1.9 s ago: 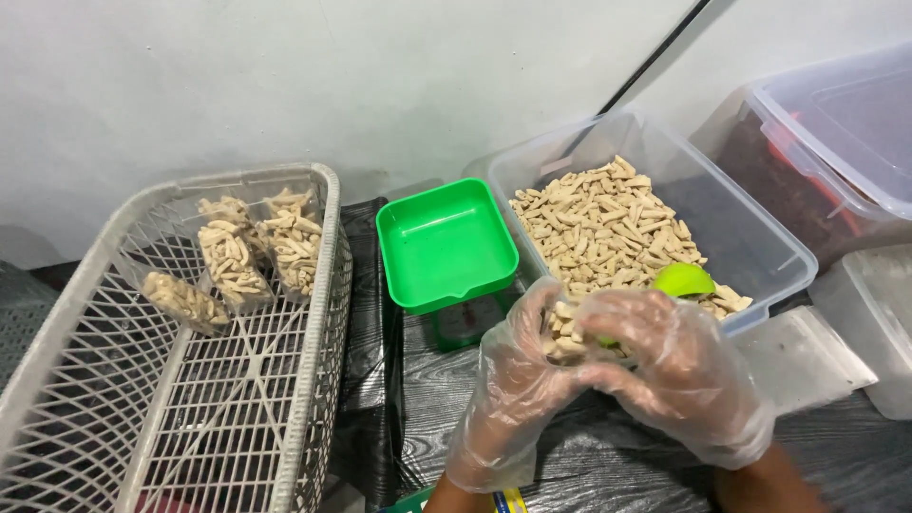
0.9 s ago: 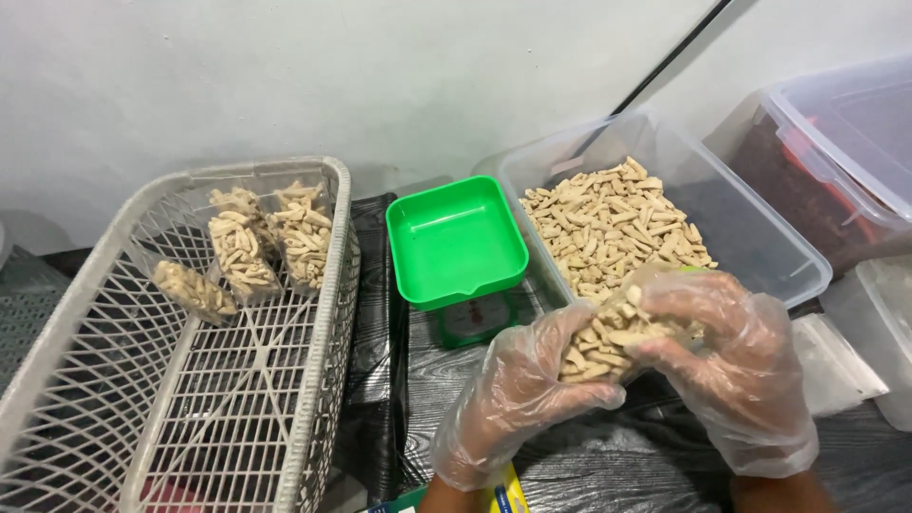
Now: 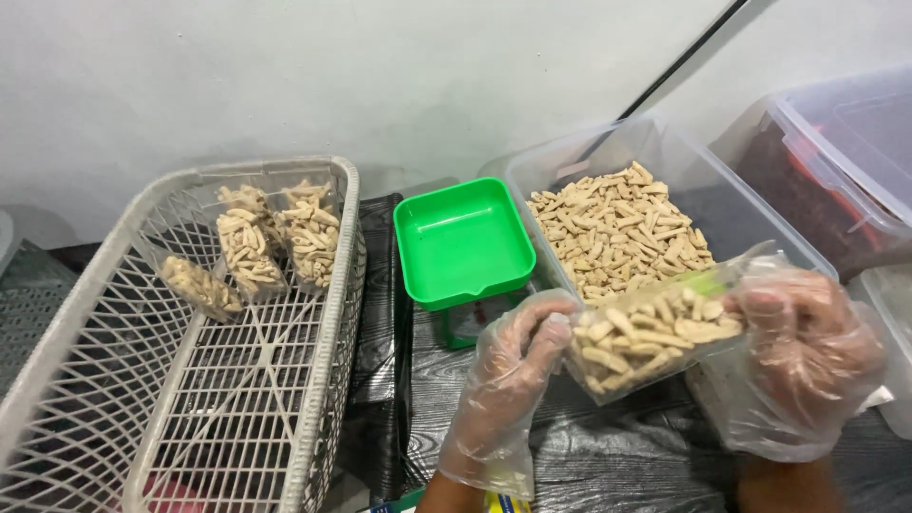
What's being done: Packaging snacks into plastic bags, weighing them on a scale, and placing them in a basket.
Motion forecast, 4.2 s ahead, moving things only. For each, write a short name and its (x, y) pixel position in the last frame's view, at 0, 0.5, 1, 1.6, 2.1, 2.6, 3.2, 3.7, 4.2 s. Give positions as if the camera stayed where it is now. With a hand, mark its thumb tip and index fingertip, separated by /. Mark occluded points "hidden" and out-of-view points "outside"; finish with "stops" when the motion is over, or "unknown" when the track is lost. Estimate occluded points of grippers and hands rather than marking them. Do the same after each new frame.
clear bag of snack sticks: (653, 332) (656, 322) (643, 323) (605, 352) (593, 345) (581, 346) (592, 329) (517, 232) (453, 208)
left hand: (568, 321)/(583, 317) (581, 324)/(585, 324) (563, 314)/(571, 304) (631, 411)/(631, 327) (617, 394)/(613, 312) (615, 371)/(610, 308) (624, 372)/(602, 289) (545, 281)/(529, 198) (467, 204)/(439, 164)
right hand: (760, 285)/(742, 299) (793, 273)/(750, 294) (792, 294)/(739, 299) (652, 366)/(653, 358) (629, 351)/(627, 305) (628, 345)/(611, 302) (639, 312)/(635, 316) (583, 173)/(581, 190) (477, 160)/(478, 174)

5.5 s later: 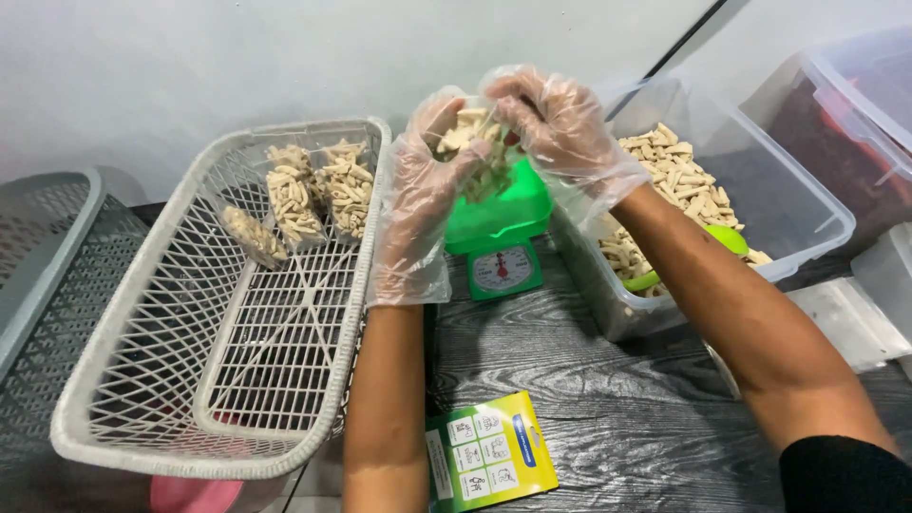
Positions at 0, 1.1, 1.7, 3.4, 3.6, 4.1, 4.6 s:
clear bag of snack sticks: (476, 145) (523, 332) (529, 334) (411, 303) (275, 221) (274, 233) (263, 230)
left hand: (488, 141)/(471, 102) (549, 337)/(537, 308) (523, 322)/(526, 312) (406, 329)/(367, 261) (268, 267)/(262, 218) (261, 252)/(258, 274) (282, 258)/(265, 286)
right hand: (503, 105)/(489, 104) (552, 324)/(548, 314) (553, 319)/(554, 317) (441, 237)/(472, 291) (224, 141)/(278, 171) (226, 206)/(251, 197) (236, 130)/(224, 145)

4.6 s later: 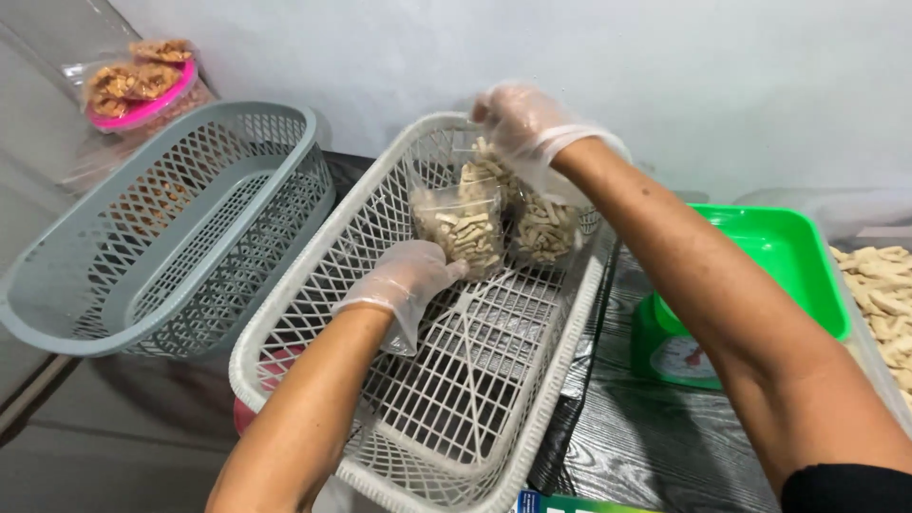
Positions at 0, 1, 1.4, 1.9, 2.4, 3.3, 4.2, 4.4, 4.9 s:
clear bag of snack sticks: (463, 232) (467, 231) (473, 221) (484, 213) (464, 211) stops
clear bag of snack sticks: (543, 228) (543, 228) (543, 228) (543, 228) (546, 222) (546, 200) (536, 205) (538, 208) (547, 205)
left hand: (470, 267)/(445, 291) (481, 284)/(444, 286) (485, 265)/(447, 276) (487, 251)/(455, 266) (522, 292)/(485, 291) (535, 258)/(532, 258) (541, 274)/(513, 262) (536, 271)/(514, 257) (507, 295)/(488, 285)
right hand: (483, 125)/(462, 135) (502, 156)/(504, 150) (480, 145)/(486, 150) (495, 143)/(497, 143) (572, 169)/(581, 167) (543, 144)/(552, 145) (541, 164)/(546, 167) (540, 163)/(545, 164) (543, 160)/(556, 144)

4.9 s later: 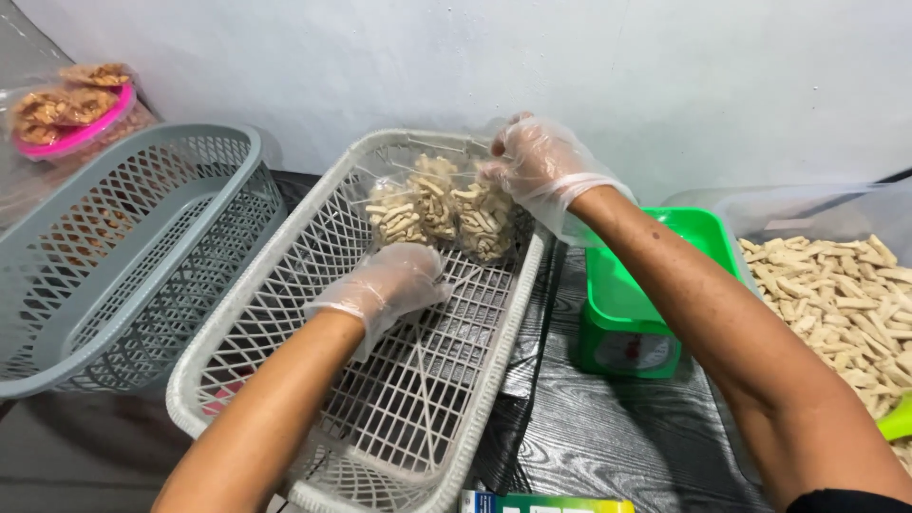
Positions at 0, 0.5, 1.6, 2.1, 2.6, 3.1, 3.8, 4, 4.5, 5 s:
empty clear plastic bag: hidden hidden outside outside (835, 485) (834, 461) (882, 488) (882, 482) outside (851, 489)
left hand: (453, 304)/(436, 296) (488, 250)/(458, 296) outside outside (781, 459)/(796, 374) (832, 509)/(787, 302) outside outside outside outside/(903, 420)
right hand: (482, 174)/(493, 159) (598, 186)/(614, 170) outside outside outside outside/(890, 502) outside/(877, 477) outside/(881, 473) outside outside/(882, 457)

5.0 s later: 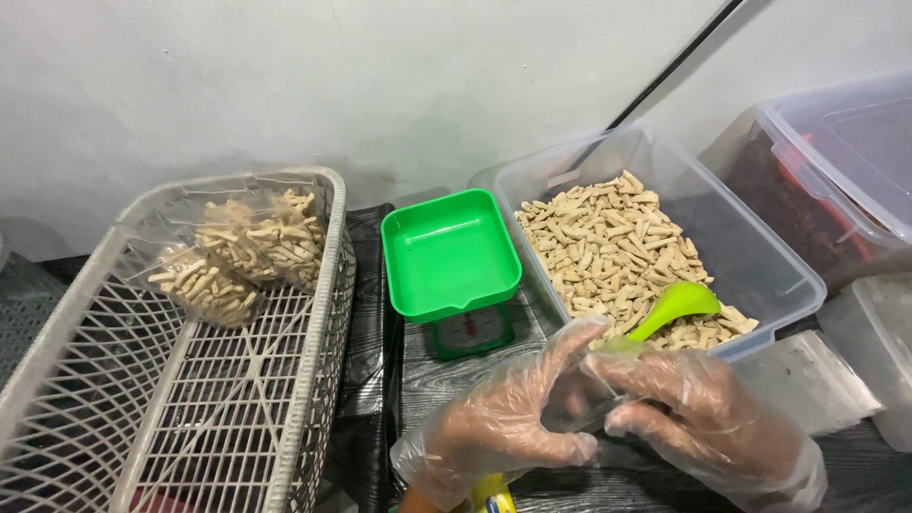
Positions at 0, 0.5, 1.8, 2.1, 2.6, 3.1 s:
empty clear plastic bag: (579, 396) (565, 362) (554, 350) (564, 350) stops
lime green plastic scoop: (664, 309) (664, 309) (659, 277) (674, 281) (684, 275) (693, 270)
left hand: (592, 448)/(602, 325) (596, 393)/(594, 333) (572, 385)/(565, 333) (579, 382)/(575, 321) stops
right hand: (612, 424)/(593, 361) (598, 385)/(594, 332) (640, 276)/(632, 278) (668, 264)/(649, 280) (686, 245)/(674, 259) (704, 238)/(698, 251)

